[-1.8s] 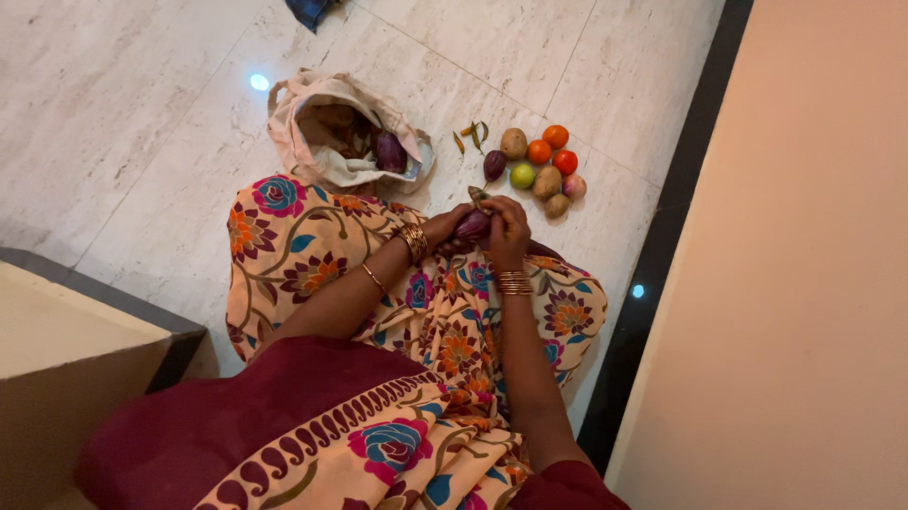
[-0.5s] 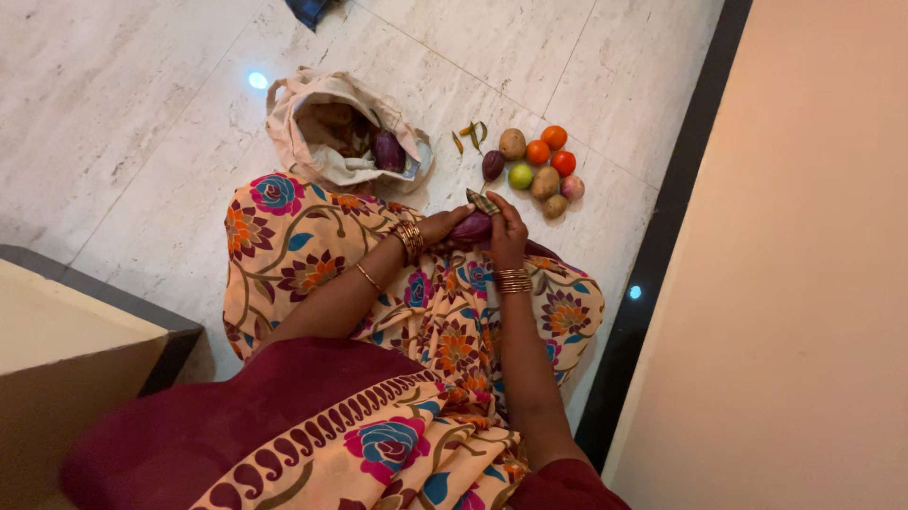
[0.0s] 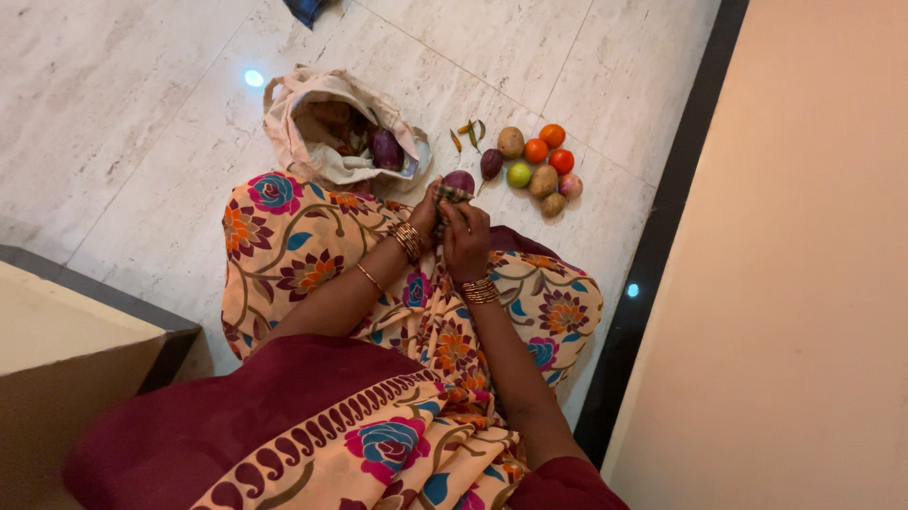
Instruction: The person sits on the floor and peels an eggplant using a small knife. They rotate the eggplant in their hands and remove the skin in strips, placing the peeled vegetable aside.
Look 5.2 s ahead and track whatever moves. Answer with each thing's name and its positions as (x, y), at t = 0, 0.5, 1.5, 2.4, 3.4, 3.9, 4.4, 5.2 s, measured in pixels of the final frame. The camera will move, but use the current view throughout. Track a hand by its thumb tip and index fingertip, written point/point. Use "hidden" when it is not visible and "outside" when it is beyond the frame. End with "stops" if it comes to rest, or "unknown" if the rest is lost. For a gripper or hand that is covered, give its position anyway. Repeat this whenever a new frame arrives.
purple eggplant: (457, 187) (473, 212) (451, 181) (454, 188) (466, 209) (449, 183) (474, 219) (457, 190)
small checkered cloth: (453, 195) (497, 199) (447, 198) (474, 199) (482, 192) (454, 203) (491, 200) (472, 194)
left hand: (435, 176)/(461, 201) (463, 190)/(463, 229) (430, 171)/(459, 194) (434, 173)/(460, 204) (459, 191)/(470, 216) (425, 173)/(459, 190) (464, 197)/(471, 234) (441, 178)/(462, 208)
right hand: (450, 223)/(447, 203) (500, 213)/(498, 194) (448, 226)/(444, 203) (476, 207)/(483, 189) (489, 211)/(487, 190) (459, 226)/(457, 210) (500, 208)/(496, 193) (473, 216)/(469, 200)

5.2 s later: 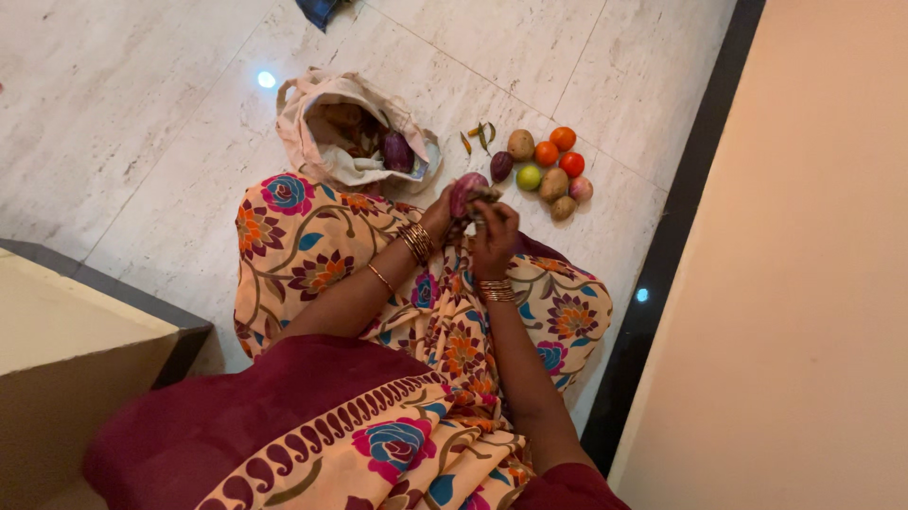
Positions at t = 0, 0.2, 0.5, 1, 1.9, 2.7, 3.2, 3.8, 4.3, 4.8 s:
purple eggplant: (467, 193) (482, 216) (478, 222) (467, 184) (470, 215) (483, 213) (467, 208) (481, 212) (464, 215) (465, 195)
small checkered cloth: (482, 197) (500, 201) (494, 201) (472, 197) (482, 196) (503, 193) (477, 193) (501, 197) (477, 194) (486, 198)
left hand: (452, 181)/(472, 211) (469, 195)/(477, 229) (472, 198)/(482, 225) (460, 183)/(481, 201) (466, 192)/(474, 226) (471, 193)/(481, 219) (458, 187)/(482, 200) (472, 191)/(468, 230) (454, 188)/(475, 215) (448, 178)/(464, 214)
right hand: (482, 218)/(479, 203) (513, 213)/(506, 199) (511, 215)/(502, 201) (467, 222)/(462, 206) (493, 215)/(485, 197) (505, 209)/(507, 198) (469, 217)/(468, 201) (508, 213)/(507, 201) (475, 216)/(471, 201) (487, 214)/(486, 204)

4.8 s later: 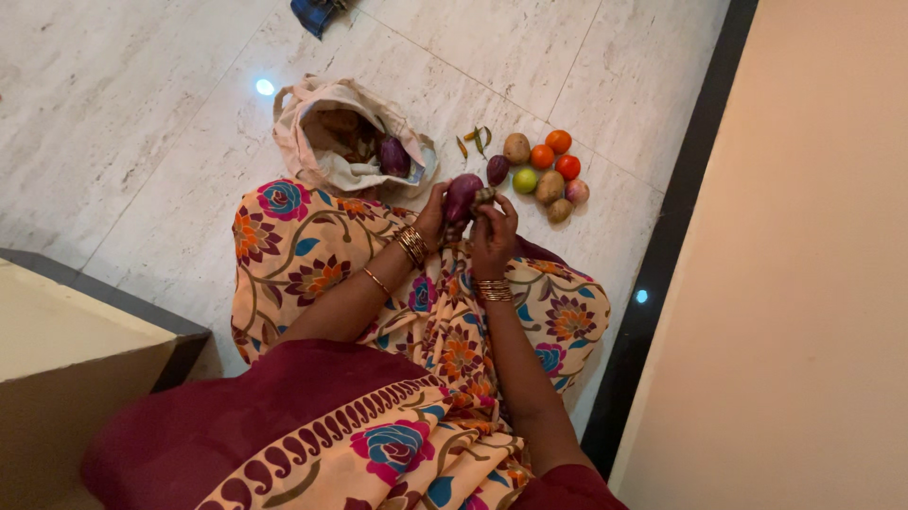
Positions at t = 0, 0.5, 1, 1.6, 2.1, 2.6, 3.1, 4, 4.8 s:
purple eggplant: (461, 197) (467, 214) (462, 188) (478, 214) (461, 216) (458, 188) (478, 230) (467, 199) (473, 217)
small checkered cloth: (482, 200) (485, 193) (468, 204) (497, 196) (471, 195) (461, 202) (488, 208) (484, 213) (490, 197)
left hand: (445, 181)/(461, 216) (457, 191)/(468, 221) (440, 177)/(474, 196) (470, 193)/(470, 230) (454, 187)/(458, 224) (438, 179)/(456, 208) (474, 207)/(472, 244) (452, 180)/(479, 197) (459, 193)/(478, 216)
right hand: (483, 216)/(482, 206) (490, 214)/(483, 200) (460, 222)/(458, 207) (508, 206)/(500, 188) (471, 213)/(471, 198) (462, 218)/(464, 200) (503, 209)/(496, 207) (488, 214)/(495, 199) (499, 202)/(494, 195)

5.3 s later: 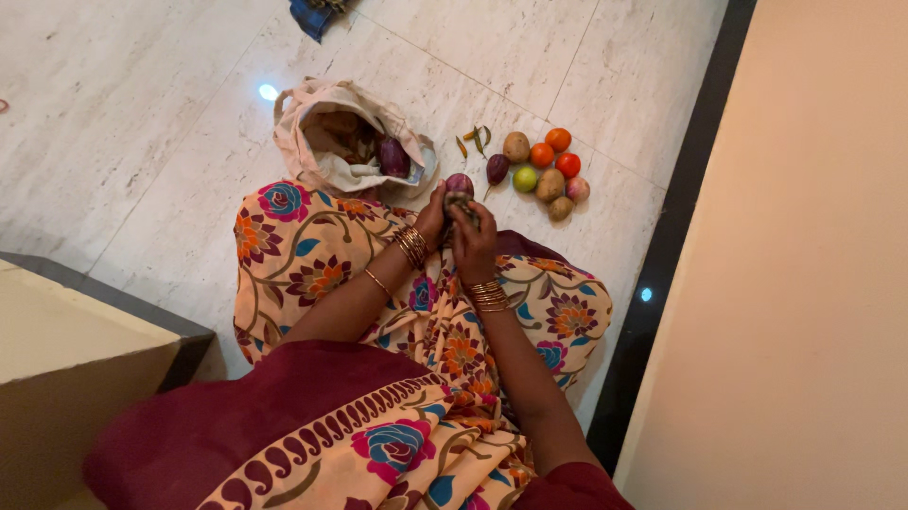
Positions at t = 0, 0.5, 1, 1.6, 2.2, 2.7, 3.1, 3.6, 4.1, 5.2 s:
purple eggplant: (458, 188) (477, 216) (464, 194) (459, 189) (470, 203) (459, 191) (481, 222) (458, 207) (474, 220) (475, 215)
small checkered cloth: (458, 204) (492, 196) (475, 195) (469, 209) (492, 198) (456, 204) (494, 200) (455, 199) (485, 201) (485, 195)
left hand: (439, 180)/(467, 197) (470, 201)/(476, 208) (451, 184)/(461, 190) (439, 176)/(468, 200) (460, 182)/(471, 208) (439, 182)/(465, 206) (473, 204)/(484, 209) (448, 187)/(474, 197) (463, 198)/(477, 215) (457, 197)/(479, 229)
right hand: (457, 223)/(456, 204) (497, 207)/(500, 197) (471, 213)/(474, 194) (476, 217)/(476, 206) (491, 208)/(495, 196) (457, 225)/(452, 206) (504, 210)/(502, 201) (452, 222)/(450, 206) (500, 209)/(490, 201) (500, 203)/(488, 197)

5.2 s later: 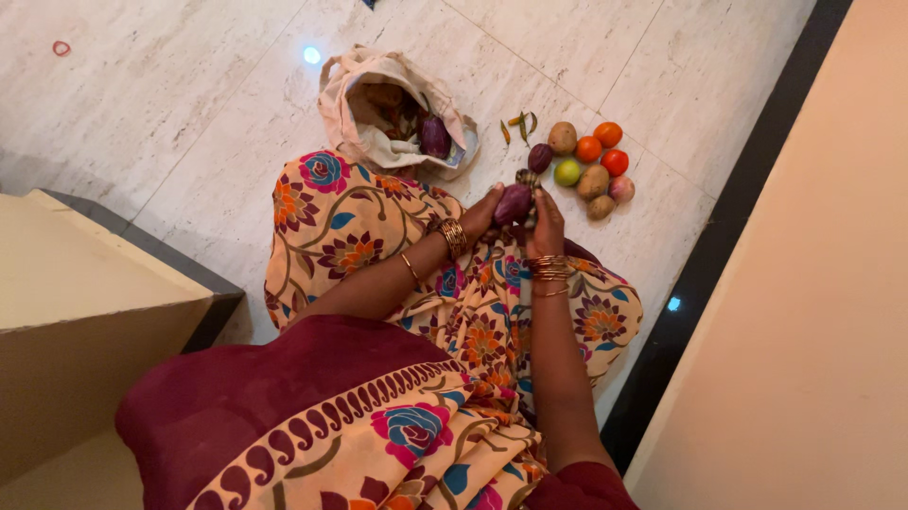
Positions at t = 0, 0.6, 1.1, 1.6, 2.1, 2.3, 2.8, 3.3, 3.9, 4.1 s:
purple eggplant: (512, 204) (494, 173) (510, 200) (508, 213) (495, 174) (498, 178) (506, 220) (490, 169) (514, 210) (513, 217)
small checkered cloth: (526, 184) (486, 187) (534, 185) (523, 189) (487, 190) (501, 197) (516, 192) (481, 189) (536, 189) (530, 194)
left hand: (497, 183)/(515, 218) (474, 158)/(499, 185) (502, 177)/(506, 217) (507, 190)/(510, 220) (471, 166)/(498, 186) (480, 162)/(494, 199) (505, 195)/(514, 219) (467, 158)/(496, 177) (509, 186)/(516, 215) (514, 195)/(520, 211)
right hand: (541, 194)/(529, 187) (485, 209)/(484, 189) (538, 197)/(536, 184) (529, 201)/(530, 189) (486, 211)/(486, 195) (510, 204)/(514, 190) (525, 203)/(524, 193) (482, 209)/(480, 193) (543, 202)/(537, 189) (540, 203)/(531, 192)

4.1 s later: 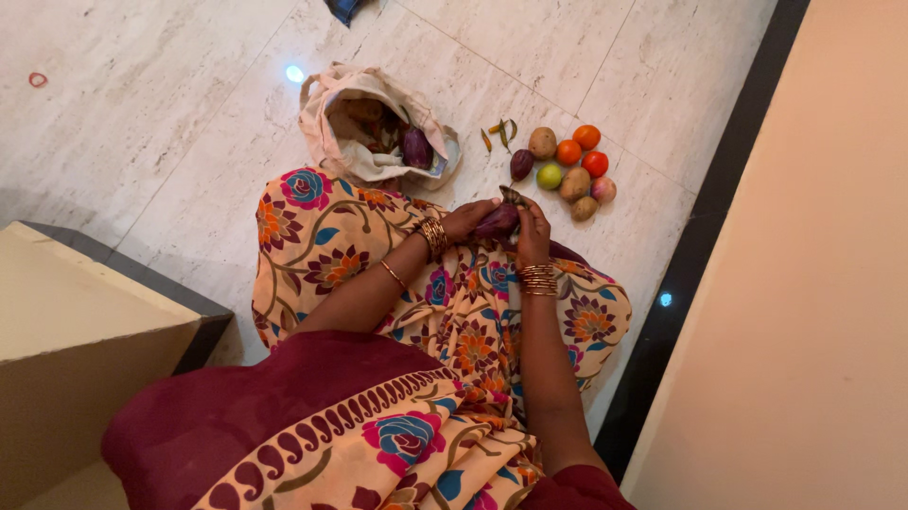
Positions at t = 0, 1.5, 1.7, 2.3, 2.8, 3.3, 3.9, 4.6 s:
purple eggplant: (497, 221) (488, 200) (494, 199) (483, 188) (503, 223) (485, 190) (485, 200) (486, 227)
small checkered cloth: (512, 197) (513, 192) (517, 191) (466, 195) (514, 193) (476, 191) (487, 190) (491, 196)
left hand: (496, 199)/(504, 215) (467, 178)/(498, 213) (499, 200)/(498, 194) (463, 174)/(482, 200) (496, 203)/(511, 218) (462, 182)/(489, 199) (474, 186)/(495, 201) (488, 201)/(493, 227)
right hand: (522, 206)/(514, 196) (513, 204)/(514, 189) (518, 204)/(518, 188) (470, 219)/(468, 198) (526, 201)/(517, 193) (479, 210)/(477, 195) (482, 211)/(488, 193) (497, 204)/(498, 196)

